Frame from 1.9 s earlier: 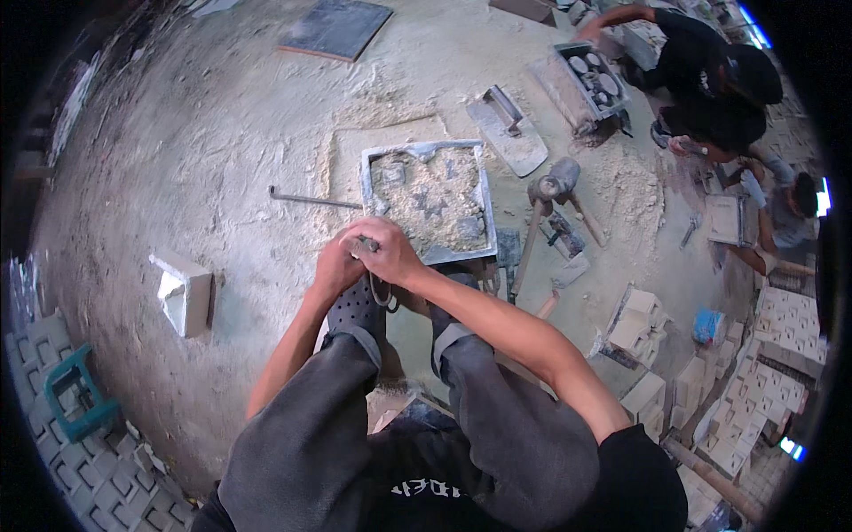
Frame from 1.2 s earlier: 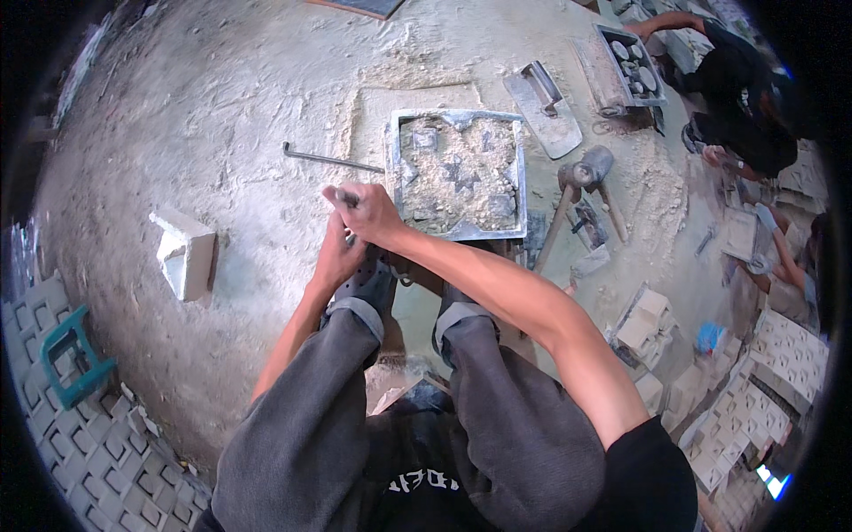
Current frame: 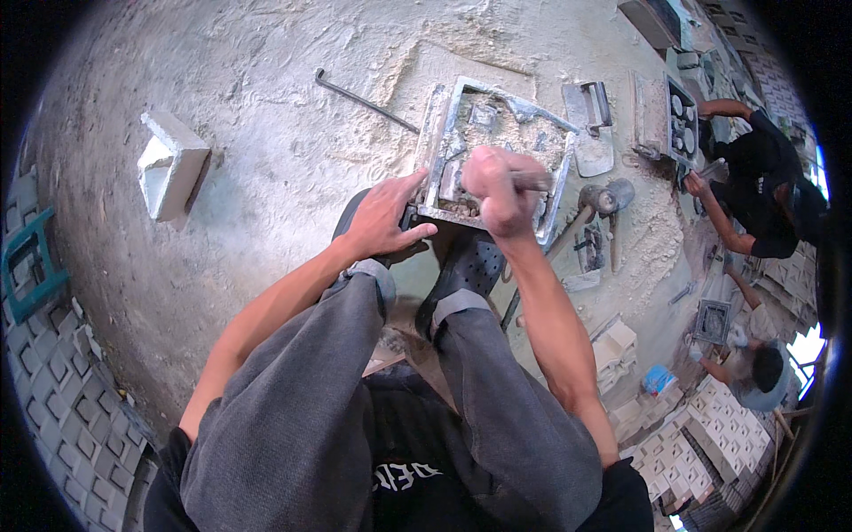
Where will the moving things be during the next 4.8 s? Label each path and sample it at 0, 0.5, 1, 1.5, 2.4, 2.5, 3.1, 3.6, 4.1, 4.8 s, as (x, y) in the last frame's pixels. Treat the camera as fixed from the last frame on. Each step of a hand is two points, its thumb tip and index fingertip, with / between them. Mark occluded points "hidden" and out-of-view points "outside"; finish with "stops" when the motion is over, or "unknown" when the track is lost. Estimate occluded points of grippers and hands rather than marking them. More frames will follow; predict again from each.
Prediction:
metal tamping tool with green-wrapped handle: (498, 184) (511, 194) (558, 214) (523, 222) (543, 229) (535, 231) (524, 204) (560, 197) (578, 202) (572, 204)
left hand: (434, 229)/(424, 169) (425, 222)/(419, 174) (427, 221)/(423, 172) (426, 221)/(421, 171) (423, 220)/(418, 171) (427, 220)/(421, 171) (424, 221)/(418, 171) (421, 219)/(412, 171) (448, 218)/(440, 143) (461, 230)/(435, 136)
right hand: (481, 153)/(482, 188) (492, 164)/(492, 195) (597, 208)/(573, 228) (508, 201)/(510, 221) (546, 213)/(540, 237) (521, 209)/(518, 229) (514, 178)/(506, 204) (579, 155)/(572, 191) (593, 162)/(583, 195) (576, 169)/(570, 209)

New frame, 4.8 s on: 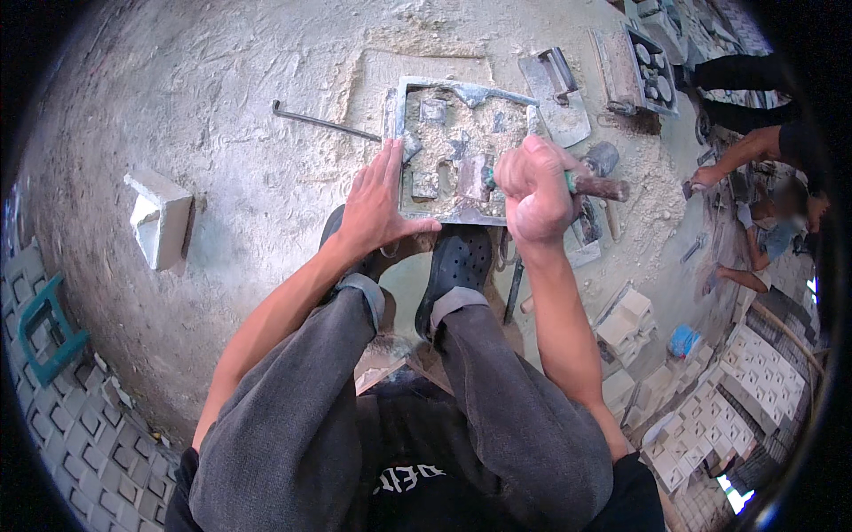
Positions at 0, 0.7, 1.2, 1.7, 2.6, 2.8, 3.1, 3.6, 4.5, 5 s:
metal tamping tool with green-wrapped handle: (532, 180) (515, 171) (551, 175) (500, 176) (457, 136) (489, 125) (477, 126) (461, 129) (467, 144) (475, 137)
left hand: (438, 228)/(394, 140) (434, 227)/(388, 142) (459, 245)/(438, 166) unknown
right hand: (529, 142)/(532, 185) (499, 133)/(510, 178) (558, 132)/(558, 177) (492, 147)/(498, 183) (439, 100)/(442, 135) (473, 79)/(474, 123) (469, 82)/(470, 121) (446, 89)/(462, 132) (458, 106)/(460, 149) (483, 86)/(477, 138)

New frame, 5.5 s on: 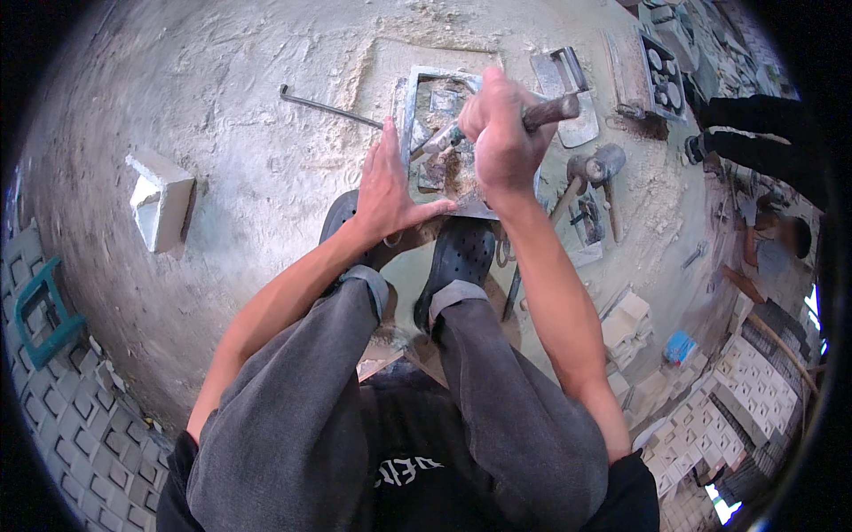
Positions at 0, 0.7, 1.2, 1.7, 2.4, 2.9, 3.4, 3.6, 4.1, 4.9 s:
metal tamping tool with green-wrapped handle: (490, 128) (462, 162) (550, 136) (517, 133) (523, 164) (554, 179) (505, 185) (534, 179) (512, 182) (510, 177)
left hand: (453, 209)/(385, 123) (446, 214)/(397, 128) (463, 201)/(411, 115) (459, 198)/(403, 116) (452, 186)/(403, 117) (425, 157)/(404, 117) stops
right hand: (487, 75)/(481, 124) (432, 139)/(448, 177) (575, 101)/(554, 145) (514, 98)/(520, 144) (512, 137)/(513, 177) (555, 149)/(547, 186) (496, 150)/(490, 181) (520, 139)/(512, 179) (497, 146)/(493, 183) (485, 143)/(481, 176)

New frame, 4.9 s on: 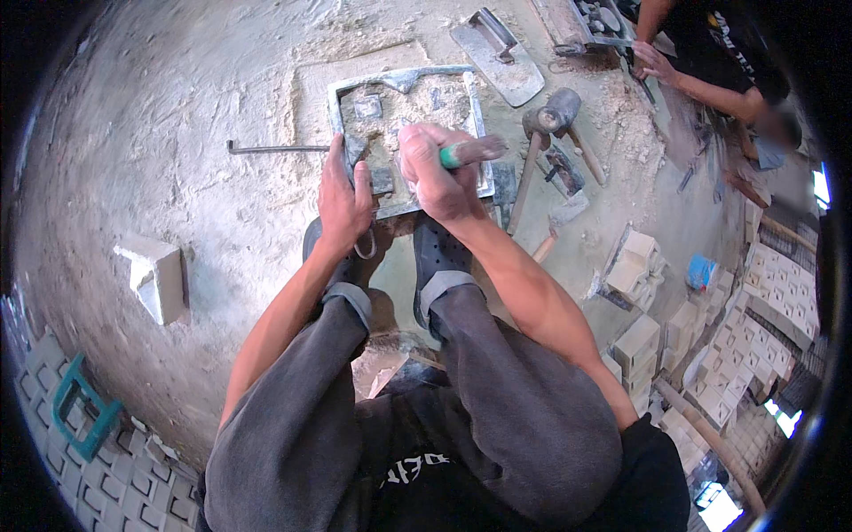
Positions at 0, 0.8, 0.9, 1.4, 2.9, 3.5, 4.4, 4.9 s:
metal tamping tool with green-wrapped handle: (437, 160) (448, 155) (428, 154) (417, 161) (368, 251) (359, 221) (288, 221) (346, 182)
right hand: (399, 137)/(409, 169) (416, 130)/(425, 165) (400, 139)/(408, 164) (448, 154)/(401, 121) (462, 141)/(478, 135) (464, 143)/(483, 137) (392, 236)/(377, 190) (446, 155)/(472, 117)

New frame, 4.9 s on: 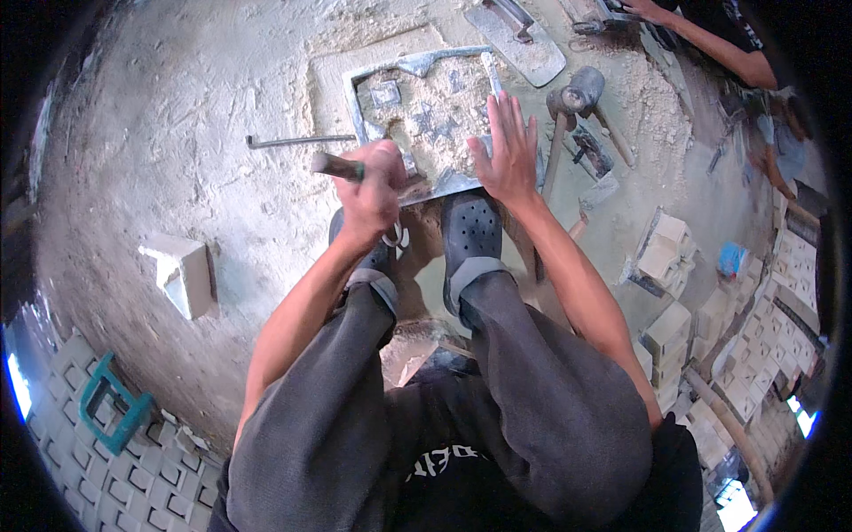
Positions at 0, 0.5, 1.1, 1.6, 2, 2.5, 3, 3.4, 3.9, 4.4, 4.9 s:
metal tamping tool with green-wrapped handle: (367, 170) (353, 188) (392, 192) (331, 135) (358, 137) (367, 146) (358, 113) (347, 99) (361, 99) (366, 140) (350, 125)
left hand: (381, 141)/(381, 183) (366, 151)/(370, 198) (415, 164)/(403, 196) (332, 91)/(336, 147) (366, 95)/(375, 143) (383, 110)/(381, 148) (353, 60)/(359, 108) (333, 28)/(357, 102) (376, 50)/(375, 97) (392, 105)/(380, 148) (362, 93)/(364, 132)

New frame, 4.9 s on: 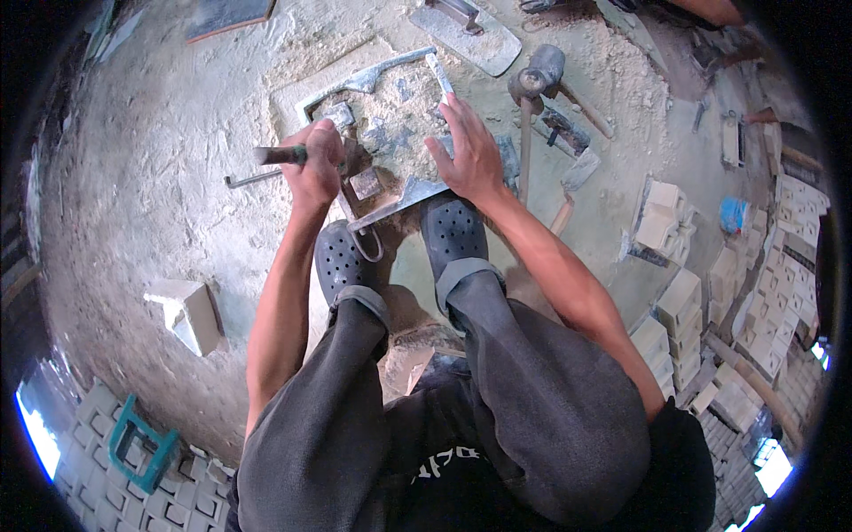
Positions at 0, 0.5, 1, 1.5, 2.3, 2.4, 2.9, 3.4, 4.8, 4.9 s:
metal tamping tool with green-wrapped handle: (313, 154) (317, 170) (299, 158) (340, 149) (334, 158) (338, 150) (343, 157) (306, 174) (322, 141) (311, 134)
left hand: (318, 123)/(327, 158) (334, 140)/(339, 170) (315, 124)/(324, 161) (358, 125)/(355, 158) (348, 129)/(347, 161) (350, 123)/(351, 158) (358, 129)/(356, 164) (317, 134)/(329, 173) (320, 104)/(337, 134) (310, 99)/(319, 131)

